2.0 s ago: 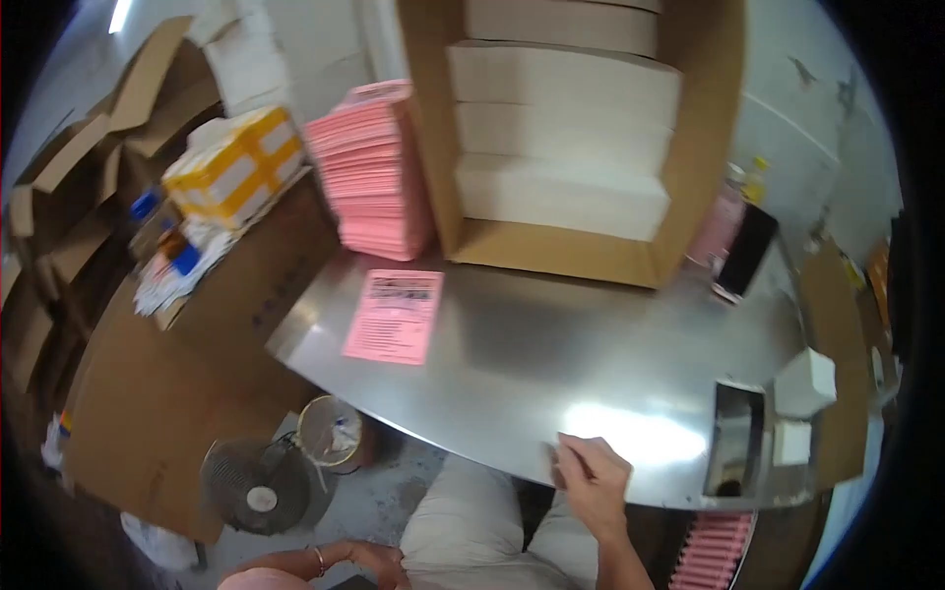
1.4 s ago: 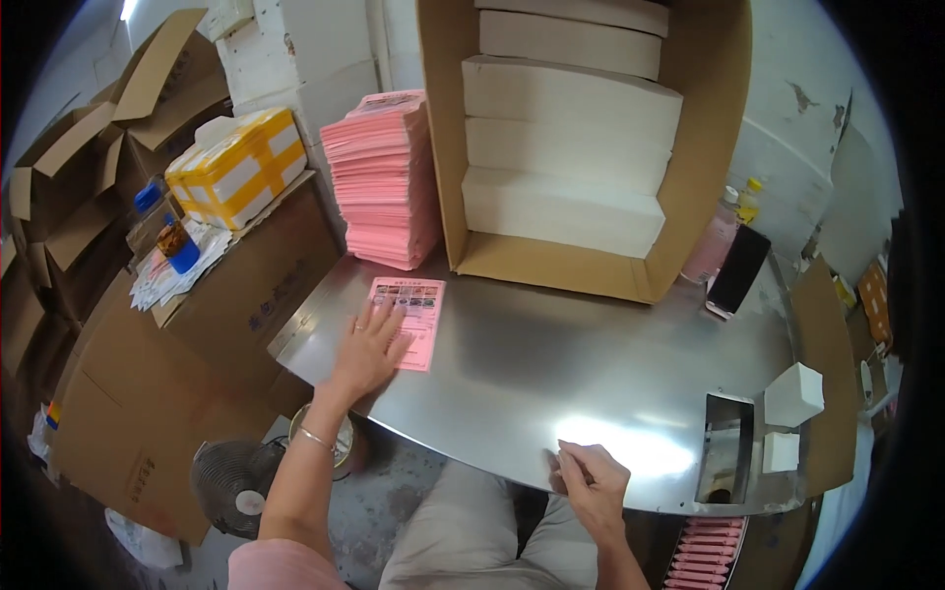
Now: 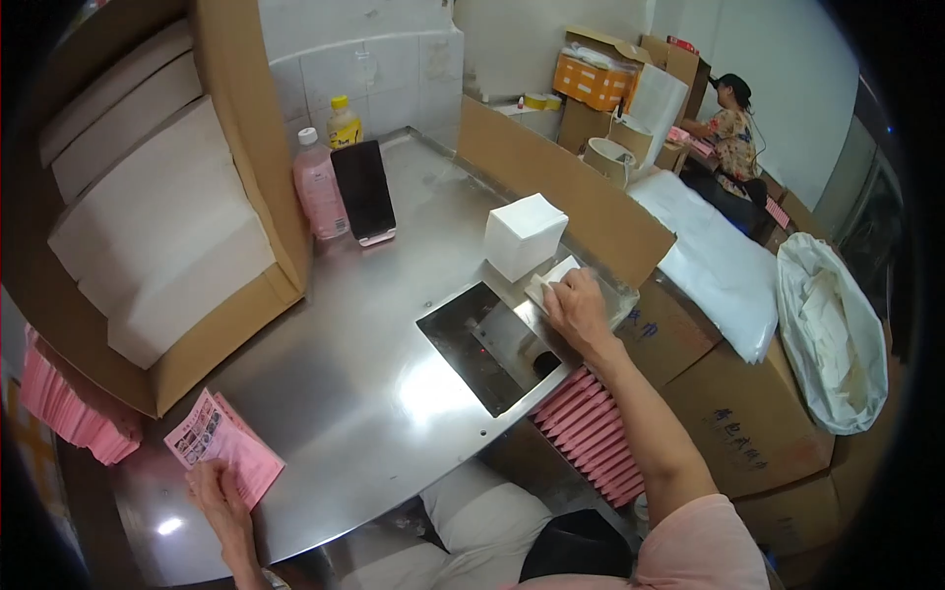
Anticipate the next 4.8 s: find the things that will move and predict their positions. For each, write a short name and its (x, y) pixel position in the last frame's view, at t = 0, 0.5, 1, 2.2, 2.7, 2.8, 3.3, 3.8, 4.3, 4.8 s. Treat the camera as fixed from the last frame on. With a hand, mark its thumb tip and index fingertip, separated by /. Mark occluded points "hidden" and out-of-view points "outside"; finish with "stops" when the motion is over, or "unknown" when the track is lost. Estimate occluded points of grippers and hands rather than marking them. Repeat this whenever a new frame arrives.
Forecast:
pink printed tissue pouch: (219, 444) (359, 426) (419, 388) (401, 366) (510, 347) (510, 347) (510, 347) hidden hidden hidden
pink printed tissue pouch: hidden (229, 456) (229, 456) (229, 456) (229, 456) (233, 449) (205, 449) (375, 427) (403, 387) (400, 412)
tall stack of white tissues: (524, 236) (524, 236) (524, 236) (524, 236) (524, 236) (517, 239) (535, 274) (544, 280) stops
left hand: (223, 472)/(221, 473) (370, 451)/(363, 454) (444, 451)/(393, 391) (432, 452)/(396, 393) (229, 481)/(226, 470) (214, 471)/(209, 460) (215, 468)/(213, 463) (382, 448)/(374, 445) (439, 441)/(396, 387) (429, 436)/(388, 410)
right hand: (545, 294)/(550, 295) (553, 293)/(551, 282) (413, 421)/(399, 390) (415, 397)/(408, 381) (516, 252)/(520, 218) (512, 248)/(519, 209) (536, 282)/(541, 256) (554, 275)/(549, 256) (405, 428)/(390, 411) (547, 280)/(549, 272)

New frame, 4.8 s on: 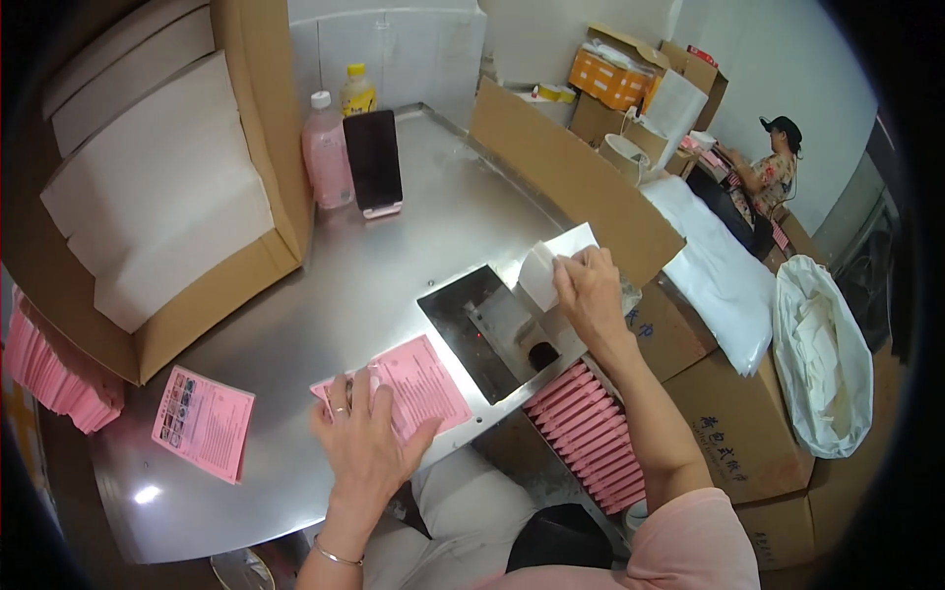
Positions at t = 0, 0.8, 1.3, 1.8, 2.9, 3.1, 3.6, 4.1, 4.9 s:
pink printed tissue pouch: (396, 394) (405, 400) (426, 404) (436, 353) hidden hidden hidden hidden hidden
pink printed tissue pouch: (204, 423) (204, 423) (204, 423) (204, 423) (223, 422) (352, 407) (399, 375) (403, 379) (417, 357)
pink printed tissue pouch: hidden hidden hidden hidden hidden (261, 423) (236, 369) stops
left hand: (423, 421)/(383, 392) (425, 419)/(388, 405) (410, 430)/(400, 399) (360, 425)/(336, 378) (230, 447)/(227, 437) (350, 443)/(347, 426) (429, 422)/(389, 367) (430, 421)/(390, 391) (382, 412)/(355, 351)
right hand: (554, 271)/(556, 264) (561, 271)/(560, 267) (549, 296)/(538, 267) (441, 352)/(433, 338) (559, 275)/(559, 259) (556, 269)/(550, 244) (408, 404)/(400, 387) (552, 269)/(554, 268) (418, 362)/(415, 341)

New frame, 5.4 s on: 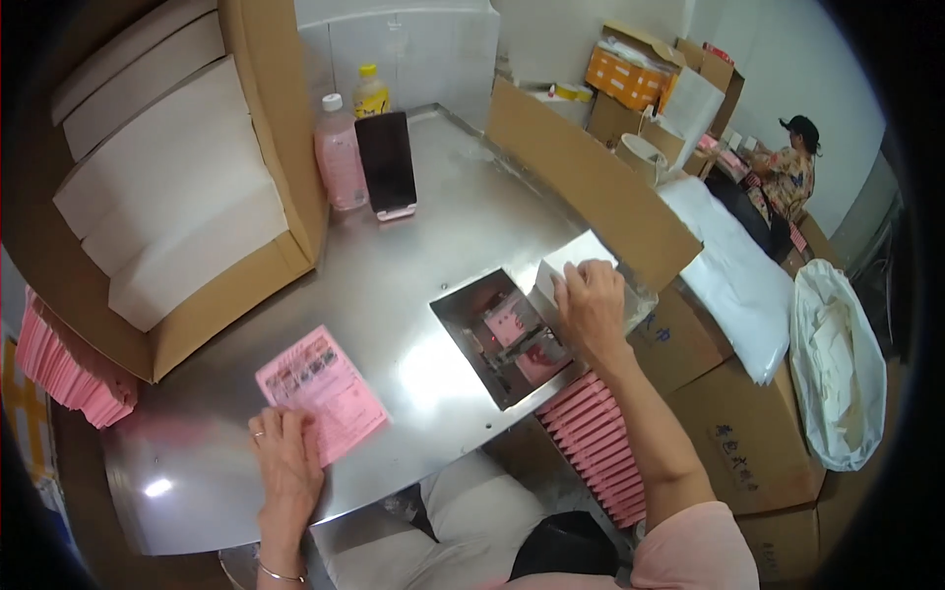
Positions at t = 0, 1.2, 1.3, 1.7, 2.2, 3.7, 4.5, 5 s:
pink printed tissue pouch: (322, 395) (378, 399) (380, 403) (446, 418) (477, 342) hidden hidden hidden
bundle of pink printed pouches: hidden hidden hidden hidden hidden (30, 342) (242, 460) (246, 471)
left hand: (306, 434)/(302, 427) (403, 433)/(372, 397) (408, 436)/(374, 406) (424, 446)/(419, 408) (428, 454)/(413, 405) (22, 311)/(20, 302) (214, 448)/(185, 439) (218, 445)/(223, 450)
right hand: (561, 286)/(567, 272) (561, 285)/(566, 272) (562, 282)/(565, 277) (536, 336)/(520, 307) (473, 348)/(476, 338) (414, 421)/(405, 416) (358, 453)/(347, 442) (280, 485)/(262, 463)

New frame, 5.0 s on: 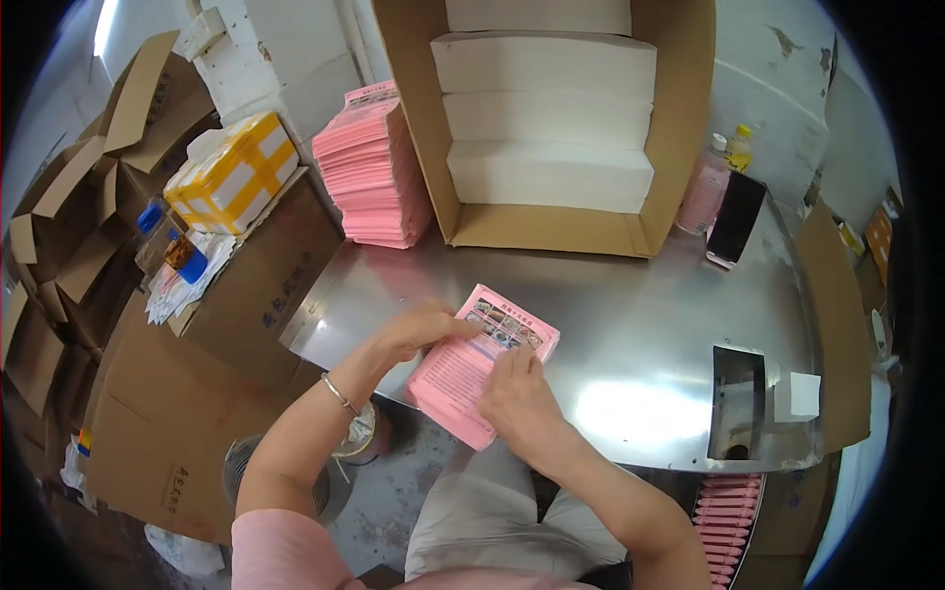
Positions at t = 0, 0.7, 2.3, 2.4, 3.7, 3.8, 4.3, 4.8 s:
bundle of pink printed pouches: (481, 364) (493, 364) (534, 479) (535, 480) (480, 337) stops
left hand: (479, 329)/(470, 335) (472, 368)/(487, 332) (517, 465)/(546, 417) (518, 472)/(549, 425) (510, 498)/(510, 490) (505, 497)/(505, 489) (369, 434)/(366, 432) (385, 470)/(381, 459)
right hand: (506, 395)/(508, 369) (522, 388)/(523, 376) (622, 348)/(624, 362) (616, 344)/(618, 360) (521, 484)/(517, 490) stops

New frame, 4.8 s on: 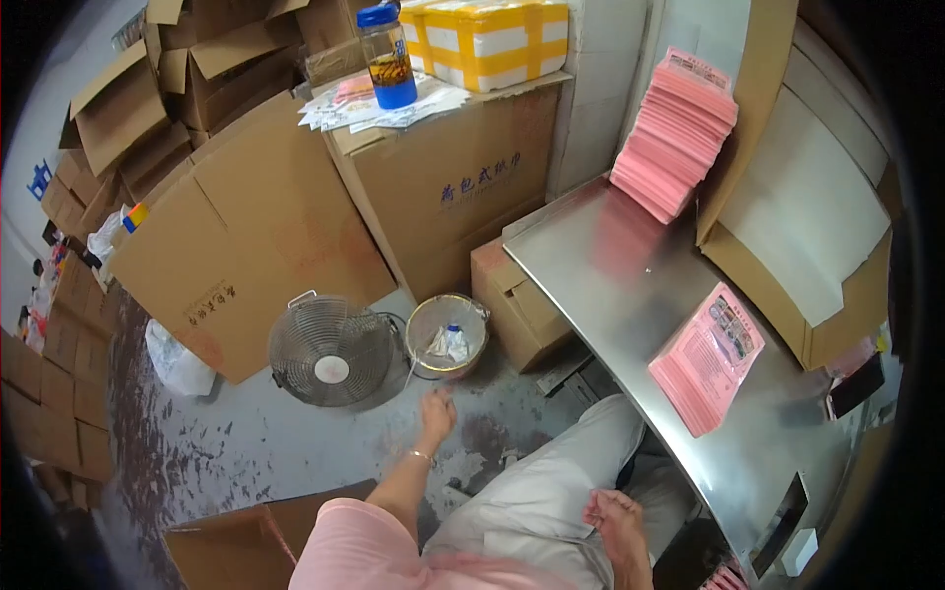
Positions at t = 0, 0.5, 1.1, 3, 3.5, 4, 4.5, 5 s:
left hand: (448, 401)/(450, 389) (448, 446)/(447, 436) (711, 441)/(738, 403) (719, 490)/(739, 453) (716, 487)/(736, 457) (715, 482)/(738, 451) stops
right hand: (602, 495)/(593, 495) (595, 496)/(585, 494) (563, 508)/(553, 500) (745, 471)/(742, 469) (755, 476)/(743, 482) (765, 460)/(759, 466) (797, 536)/(805, 536) (795, 544)/(788, 551)

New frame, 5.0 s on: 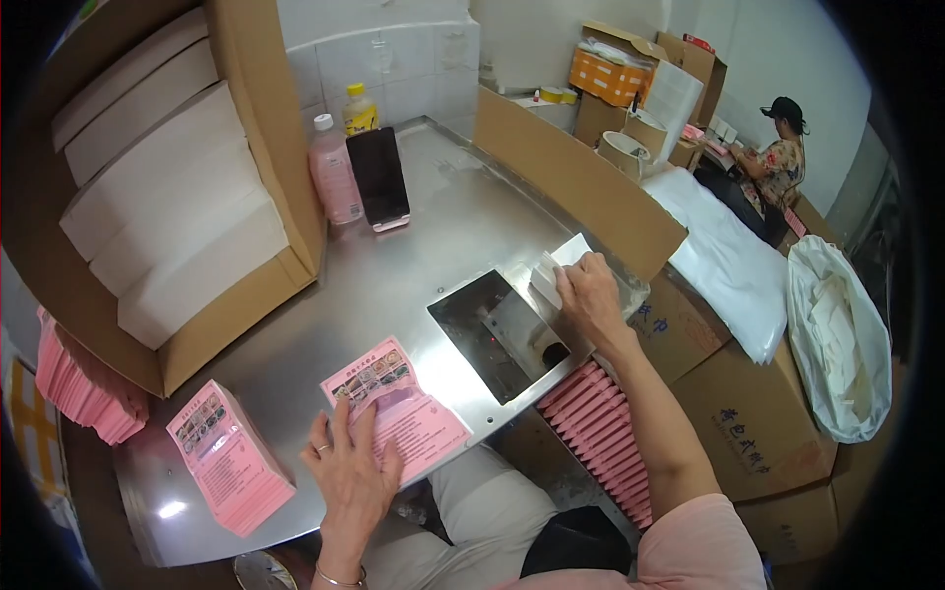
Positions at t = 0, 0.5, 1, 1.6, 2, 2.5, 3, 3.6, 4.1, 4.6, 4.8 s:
pink printed tissue pouch: (394, 412) (421, 407) (391, 396) (400, 394) (428, 402) (420, 350) (522, 337) hidden hidden hidden hidden
pink printed tissue pouch: hidden hidden hidden hidden hidden hidden (221, 449) (387, 411) (418, 369) (406, 391) (415, 393)
left hand: (389, 449)/(367, 411) (414, 440)/(392, 403) (428, 438)/(375, 385) (426, 429)/(384, 403) (425, 431)/(412, 405) (427, 448)/(409, 381) (213, 471)/(207, 464) (406, 429)/(391, 424) (444, 431)/(395, 375) (427, 419)/(390, 394) (432, 419)/(397, 397)
right hand: (559, 272)/(568, 279) (558, 288)/(555, 271) (406, 427)/(391, 404) (556, 279)/(560, 283) (566, 284)/(559, 264) (423, 366)/(420, 351) (550, 286)/(563, 288) (562, 285)/(560, 273) (413, 408)/(396, 385) (550, 293)/(553, 281) (560, 291)/(555, 277)

